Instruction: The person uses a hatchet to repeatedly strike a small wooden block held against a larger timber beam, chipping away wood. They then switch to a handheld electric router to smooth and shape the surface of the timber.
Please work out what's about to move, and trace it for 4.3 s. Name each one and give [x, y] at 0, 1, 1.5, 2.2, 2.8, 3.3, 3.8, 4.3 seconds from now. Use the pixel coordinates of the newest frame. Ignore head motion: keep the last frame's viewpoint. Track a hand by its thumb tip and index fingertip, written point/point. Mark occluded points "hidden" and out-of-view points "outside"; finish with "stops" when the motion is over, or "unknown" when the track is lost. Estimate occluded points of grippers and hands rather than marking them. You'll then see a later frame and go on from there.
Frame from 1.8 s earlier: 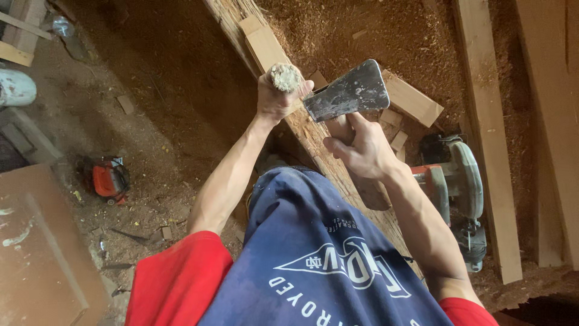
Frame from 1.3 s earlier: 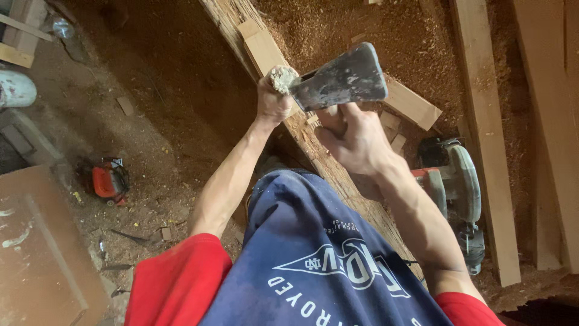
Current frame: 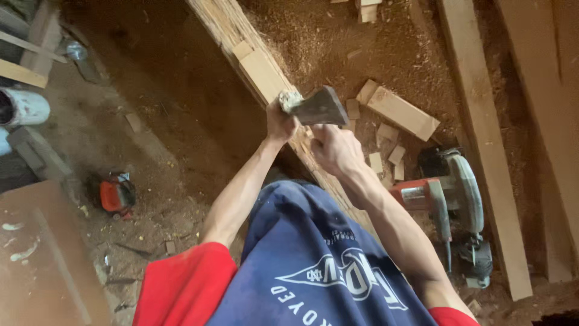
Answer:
hatchet with wooden handle: [322, 116] [345, 148] [351, 144] [351, 144] [351, 144] [351, 144] [335, 147] [358, 156]
chisel with frayed handle: [289, 101] [267, 118] [264, 116] [278, 92] [262, 129] [271, 129] [275, 100] [326, 85]
wooden block with tenon ends: [262, 74] [262, 74] [269, 77] outside outside outside hidden hidden
wooden block with tenon ends: [400, 110] [400, 110] [400, 110] [400, 110] [402, 101] [282, 83] stops
left hand: [294, 94]/[298, 92] [280, 120]/[270, 119] [276, 123]/[273, 122] [298, 100]/[292, 84] [279, 137]/[269, 132] [288, 134]/[277, 132] [294, 106]/[288, 104] [350, 96]/[337, 87]
right hand: [316, 139]/[320, 141] [321, 166]/[338, 154] [287, 124]/[284, 90] [342, 17]/outside [401, 127]/[418, 103] [284, 116]/[306, 95] [329, 156]/[345, 146] [344, 183]/[351, 164]

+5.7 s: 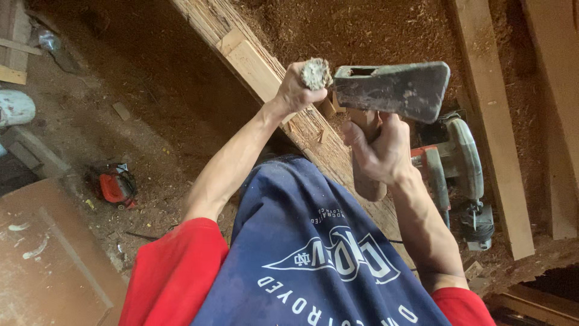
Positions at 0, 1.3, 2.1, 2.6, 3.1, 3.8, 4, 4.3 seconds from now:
hatchet with wooden handle: [378, 113] [335, 106] [340, 134] [325, 124] [347, 134] [337, 128] [301, 119] [311, 130]
chisel with frayed handle: [315, 75] [292, 95] [256, 82] [246, 93] [265, 86] [278, 95] stops
wooden block with tenon ends: [255, 71] [255, 71] [250, 72] [241, 79] stops
left hand: [322, 87]/[318, 86] [312, 99]/[317, 88] [277, 86]/[244, 86] [252, 95]/[248, 82] [293, 92]/[282, 78] [297, 97]/[291, 92] [294, 95]/[293, 90] [299, 98]/[298, 93]
right hand: [351, 124]/[359, 110] [327, 127]/[333, 128] [331, 147]/[341, 139] [324, 136]/[328, 133] [333, 141]/[340, 132] [319, 133]/[320, 138] [305, 125]/[310, 129] [307, 135]/[309, 142]

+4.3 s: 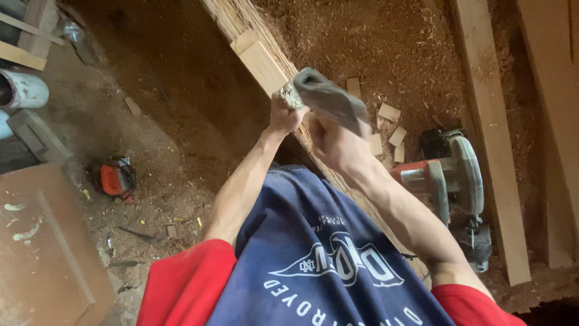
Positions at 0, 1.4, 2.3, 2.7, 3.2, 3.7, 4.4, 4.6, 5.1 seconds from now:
hatchet with wooden handle: [333, 109] [348, 130] [349, 136] [341, 138] [339, 143] [336, 144] [338, 143] [337, 142] [384, 132]
chisel with frayed handle: [291, 96] [286, 96] [266, 104] [256, 84] [269, 79] [264, 104] [263, 99] [277, 95] [328, 85]
wooden block with tenon ends: [262, 65] [262, 65] [305, 100] [293, 89] [288, 83] [282, 77] stops
left hand: [312, 102]/[311, 98] [301, 95]/[302, 97] [282, 109]/[295, 90] [271, 86]/[289, 80] [284, 79]/[287, 69] [283, 112]/[305, 90] [274, 102]/[300, 97] [303, 102]/[303, 87] [343, 104]/[332, 101]
right hand: [321, 130]/[322, 138] [331, 149]/[338, 152] [343, 144]/[346, 148] [340, 152]/[342, 152] [337, 152]/[341, 154] [333, 153]/[338, 155] [337, 152]/[338, 162] [330, 150]/[336, 154] [359, 139]/[367, 132]

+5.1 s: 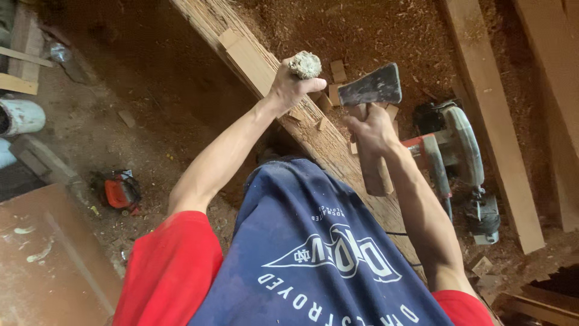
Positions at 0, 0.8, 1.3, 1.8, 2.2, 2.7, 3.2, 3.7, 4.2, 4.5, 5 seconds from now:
hatchet with wooden handle: [369, 109] [368, 108] [374, 99] [329, 98] [319, 103] [338, 120] [327, 127] [329, 126] [333, 125] [357, 117] [371, 80]
chisel with frayed handle: [304, 67] [302, 64] [307, 73] [298, 85] [296, 92] [263, 53] [258, 92] [258, 83] [279, 63] [281, 68] [283, 74]
left hand: [322, 84]/[311, 83] [318, 77]/[308, 75] [320, 91]/[306, 87] [316, 91]/[315, 89] [320, 102]/[317, 95] [281, 51]/[269, 59] [275, 102]/[260, 96] [273, 93]/[266, 89] [305, 63]/[291, 76] [305, 72]/[291, 81] [306, 79]/[296, 87]
right hand: [344, 119]/[353, 111] [342, 124]/[350, 114] [344, 120]/[349, 122] [319, 118]/[323, 122] [317, 114]/[317, 118] [330, 136]/[337, 139] [328, 143]/[328, 135] [326, 140]/[327, 139] [325, 140]/[325, 136] [338, 132]/[340, 126] [337, 98]/[342, 76]

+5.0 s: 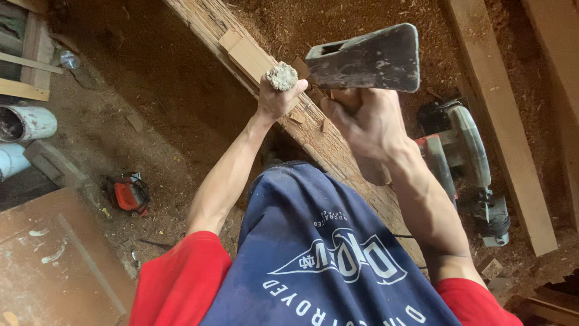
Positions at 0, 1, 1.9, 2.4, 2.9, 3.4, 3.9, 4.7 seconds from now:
hatchet with wooden handle: [364, 86] [333, 95] [357, 71] [334, 83] [371, 111] [370, 117] stops
chisel with frayed handle: [281, 78] [280, 82] [300, 77] [293, 82] [263, 87] [278, 98] [265, 99] [312, 67]
wooden block with tenon ends: [253, 62] [253, 62] [253, 62] [253, 62] [253, 62] [266, 58] [266, 61] outside
left hand: [304, 83]/[295, 90] [294, 90]/[293, 90] [316, 79]/[315, 76] [303, 88]/[303, 88] [286, 85]/[272, 90] [290, 103]/[279, 102] [279, 108]/[276, 103] [334, 99]/[334, 85]
right hand: [331, 104]/[336, 82] [312, 118]/[320, 109] [326, 90]/[327, 75] [321, 106]/[326, 107] [351, 117]/[360, 115] [300, 114]/[305, 88] [287, 98]/[298, 86] [330, 36]/[313, 54]

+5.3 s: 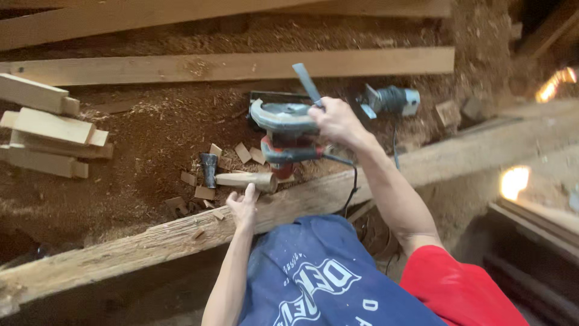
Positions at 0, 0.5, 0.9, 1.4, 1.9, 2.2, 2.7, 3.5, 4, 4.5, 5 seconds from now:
hatchet with wooden handle: [232, 177] [232, 178] [231, 178] [229, 180] [226, 180] [223, 176] [230, 179] [226, 180] [229, 182] [237, 177] [258, 135]
chisel with frayed handle: [315, 95] [292, 45] [309, 46] stops
red and grey circular saw: [289, 131] [289, 131] [287, 130] [289, 138] [365, 157] [439, 143] [566, 81] [493, 20] [483, 25] stops
left hand: [252, 184]/[234, 190] [256, 176]/[242, 190] [256, 176]/[247, 184] [253, 178]/[254, 180] [248, 179]/[250, 180] [248, 177]/[239, 192] [256, 178]/[242, 194] [251, 185]/[238, 199] [257, 186]/[254, 188] [270, 210]/[254, 202] [259, 167]/[235, 148]
right hand: [311, 111]/[315, 114] [293, 47]/[298, 37] [294, 168]/[291, 153] [290, 159]/[278, 141] [372, 176]/[382, 157] [452, 155]/[455, 150] [578, 80]/outside [495, 27]/[504, 12] [404, 125]/[403, 116] [366, 156]/[369, 147] [374, 124]/[372, 130]

